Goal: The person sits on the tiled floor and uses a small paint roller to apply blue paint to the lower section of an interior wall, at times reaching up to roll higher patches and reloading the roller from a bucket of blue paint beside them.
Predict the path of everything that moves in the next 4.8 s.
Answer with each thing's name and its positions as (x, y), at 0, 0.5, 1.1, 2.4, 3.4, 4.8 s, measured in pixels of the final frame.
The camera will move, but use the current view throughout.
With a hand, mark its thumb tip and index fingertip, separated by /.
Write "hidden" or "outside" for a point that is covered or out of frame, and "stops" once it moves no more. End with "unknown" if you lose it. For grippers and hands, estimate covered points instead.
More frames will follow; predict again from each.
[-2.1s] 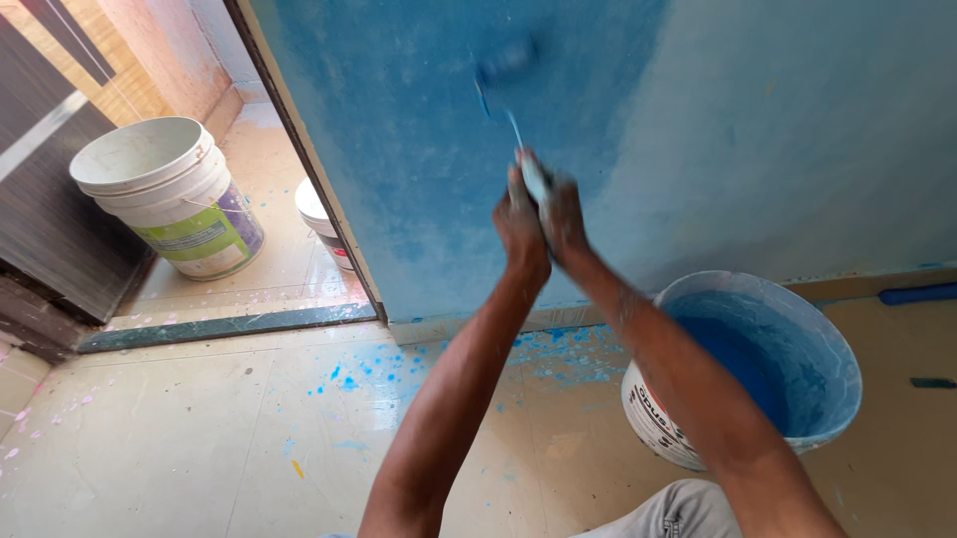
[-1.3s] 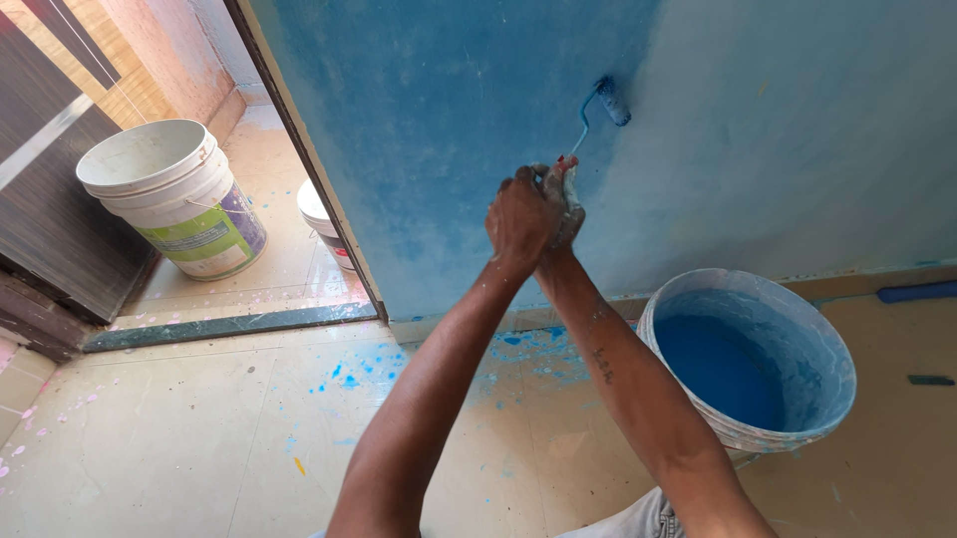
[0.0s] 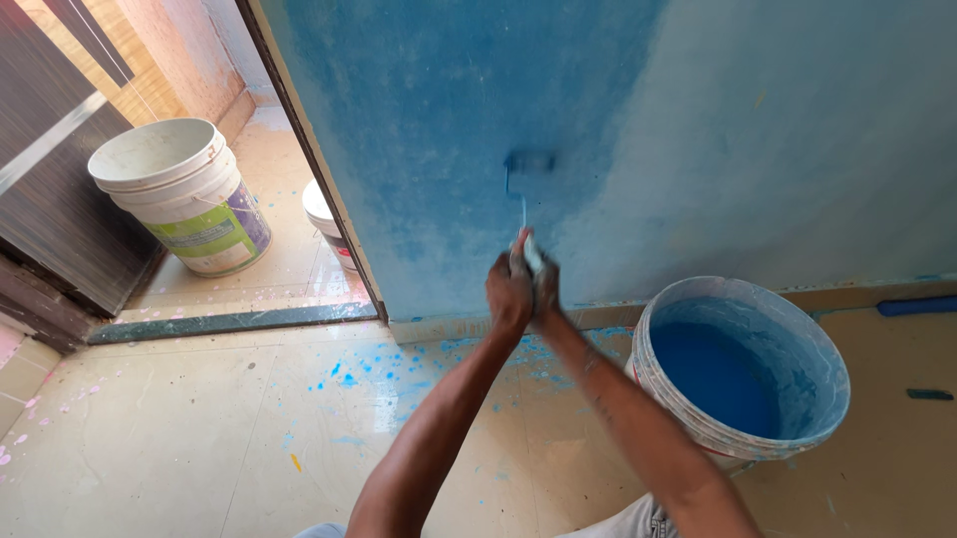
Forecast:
small paint roller with red handle: (523, 199) (593, 63) (546, 222) (491, 47) (501, 40) (476, 195)
left hand: (514, 247)/(522, 258) (562, 131)/(559, 143) (544, 270)/(553, 271) (532, 92)/(577, 91) (491, 112)/(502, 134) (474, 242)/(487, 235)
right hand: (527, 236)/(514, 246) (587, 117)/(562, 130) (556, 260)/(541, 265) (535, 74)/(556, 102) (511, 106)/(494, 123) (491, 238)/(480, 246)

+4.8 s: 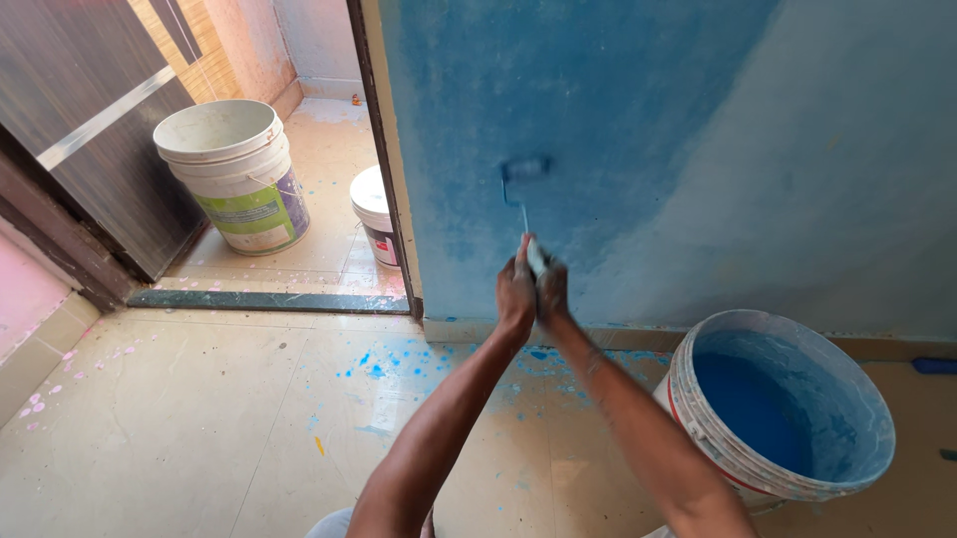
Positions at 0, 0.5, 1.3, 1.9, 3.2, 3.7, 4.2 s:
small paint roller with red handle: (523, 205) (515, 62) (509, 246) (549, 196) (535, 267) (619, 134) (580, 227)
left hand: (517, 251)/(528, 245) (500, 125)/(518, 144) (497, 282)/(501, 297) (536, 249)/(543, 254) (521, 304)/(518, 306) (595, 201)/(596, 195) (565, 283)/(560, 273)
right hand: (533, 248)/(520, 255) (523, 122)/(504, 133) (509, 278)/(496, 281) (551, 243)/(536, 247) (535, 301)/(520, 294) (613, 194)/(594, 184) (573, 272)/(562, 268)

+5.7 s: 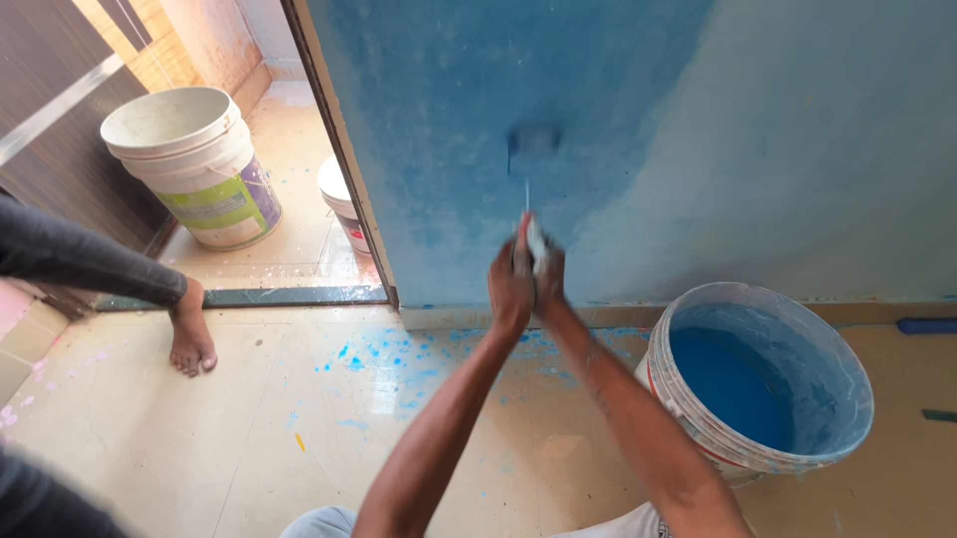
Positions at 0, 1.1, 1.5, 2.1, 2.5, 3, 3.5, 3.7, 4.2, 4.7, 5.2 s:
small paint roller with red handle: (526, 181) (510, 245) (485, 108) (484, 188) (479, 169) (477, 157) (482, 237) (475, 219) (476, 184) (474, 155) (478, 236)
left hand: (519, 243)/(519, 232) (512, 292)/(511, 287) (482, 188)/(481, 181) (482, 248)/(482, 241) (473, 228)/(476, 222) (472, 220)/(473, 213) (476, 285)/(477, 282) (471, 272)/(475, 267) (471, 241)/(474, 235) (471, 222)/(472, 215) (476, 287)/(479, 281)
right hand: (528, 229)/(520, 237) (524, 276)/(510, 286) (502, 170)/(482, 172) (493, 233)/(481, 235) (488, 214)/(474, 217) (489, 205)/(472, 213) (489, 274)/(476, 277) (485, 256)/(473, 271) (486, 226)/(473, 225) (489, 205)/(475, 206) (490, 267)/(475, 274)

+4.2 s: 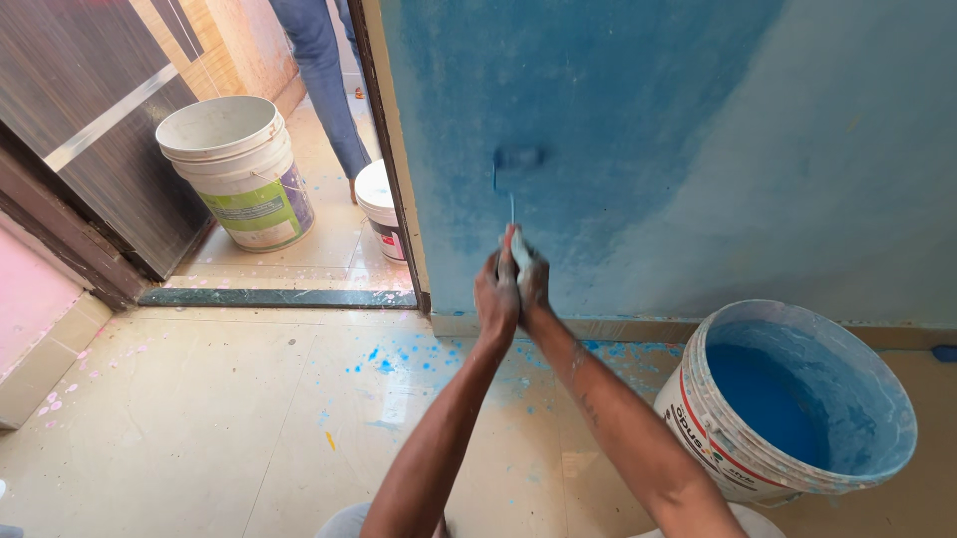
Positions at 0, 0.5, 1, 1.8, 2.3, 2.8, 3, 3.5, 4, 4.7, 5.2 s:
small paint roller with red handle: (511, 196) (512, 167) (509, 246) (507, 181) (511, 226) (522, 172) (526, 216) (516, 137) (503, 49) outside outside
left hand: (506, 251)/(507, 245) (507, 232)/(507, 226) (506, 296)/(509, 290) (505, 242)/(507, 233) (511, 280)/(505, 272) (519, 235)/(514, 224) (524, 270)/(517, 259) (510, 208)/(504, 195) (501, 145)/(495, 130) outside outside
right hand: (519, 237)/(506, 235) (523, 216)/(509, 216) (520, 277)/(504, 284) (519, 223)/(500, 229) (520, 261)/(506, 271) (535, 213)/(521, 209) (538, 252)/(525, 247) (524, 195)/(513, 197) (521, 116)/(500, 127) outside outside

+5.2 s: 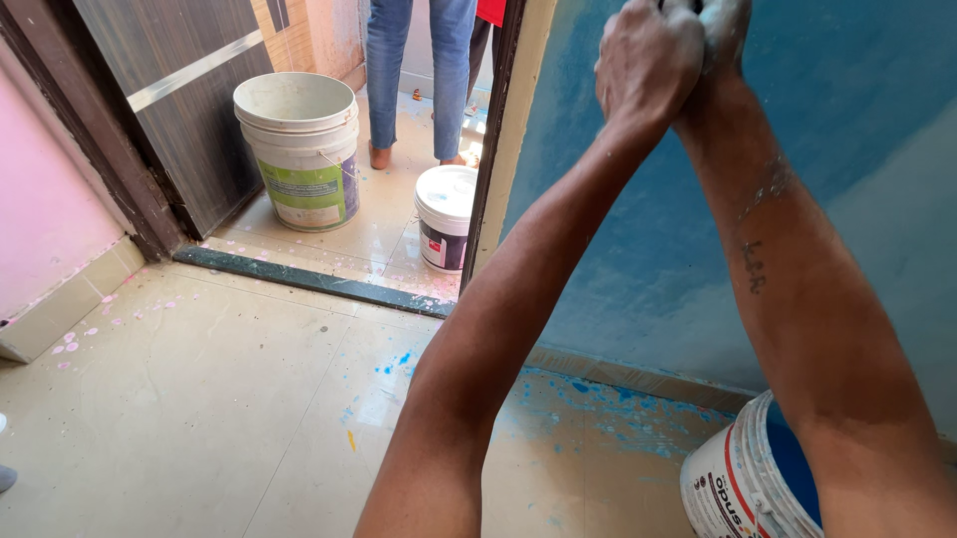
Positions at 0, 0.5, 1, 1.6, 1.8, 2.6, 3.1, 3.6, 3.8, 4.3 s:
small paint roller with red handle: (653, 8) (663, 5) hidden hidden hidden hidden hidden (556, 72) (536, 168) (523, 193)
left hand: (674, 13)/(670, 16) (665, 13)/(652, 4) (652, 1)/(649, 22) (606, 12)/(612, 19) (607, 8)/(605, 25) (585, 4)/(588, 22) (576, 1)/(567, 5) (530, 147)/(537, 142) (514, 235)/(518, 221) (502, 255)/(501, 242)
right hand: outside outside/(658, 10) outside outside/(605, 11) outside outside/(571, 3) outside/(564, 1) (557, 122)/(531, 129) (524, 220)/(513, 213) (514, 240)/(496, 237)

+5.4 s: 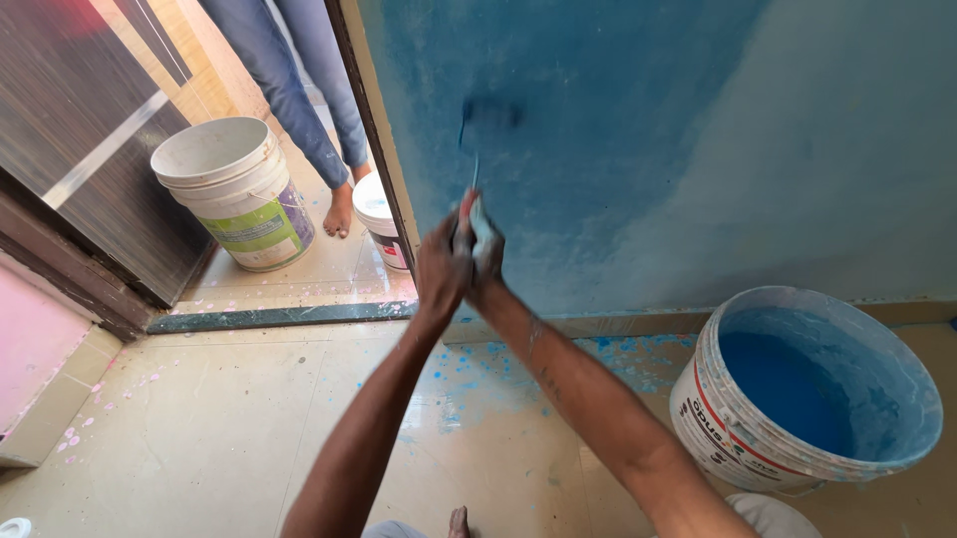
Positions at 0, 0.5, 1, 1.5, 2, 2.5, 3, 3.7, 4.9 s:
small paint roller with red handle: (477, 155) (531, 1) (521, 175) (530, 174) (545, 83) (543, 265) (550, 218) (558, 232) (573, 267)
left hand: (462, 223)/(464, 199) (503, 95)/(505, 86) (523, 237)/(515, 223) (532, 239)/(525, 224) (541, 165)/(536, 155) (544, 312)/(536, 306) (548, 284)/(541, 272) (554, 295)/(546, 279) (573, 317)/(565, 304)
right hand: (479, 206)/(463, 195) (522, 78)/(497, 83) (533, 219)/(516, 212) (541, 221)/(525, 212) (554, 142)/(535, 147) (551, 292)/(535, 292) (559, 262)/(540, 260) (565, 267)/(546, 267) (582, 296)/(566, 291)

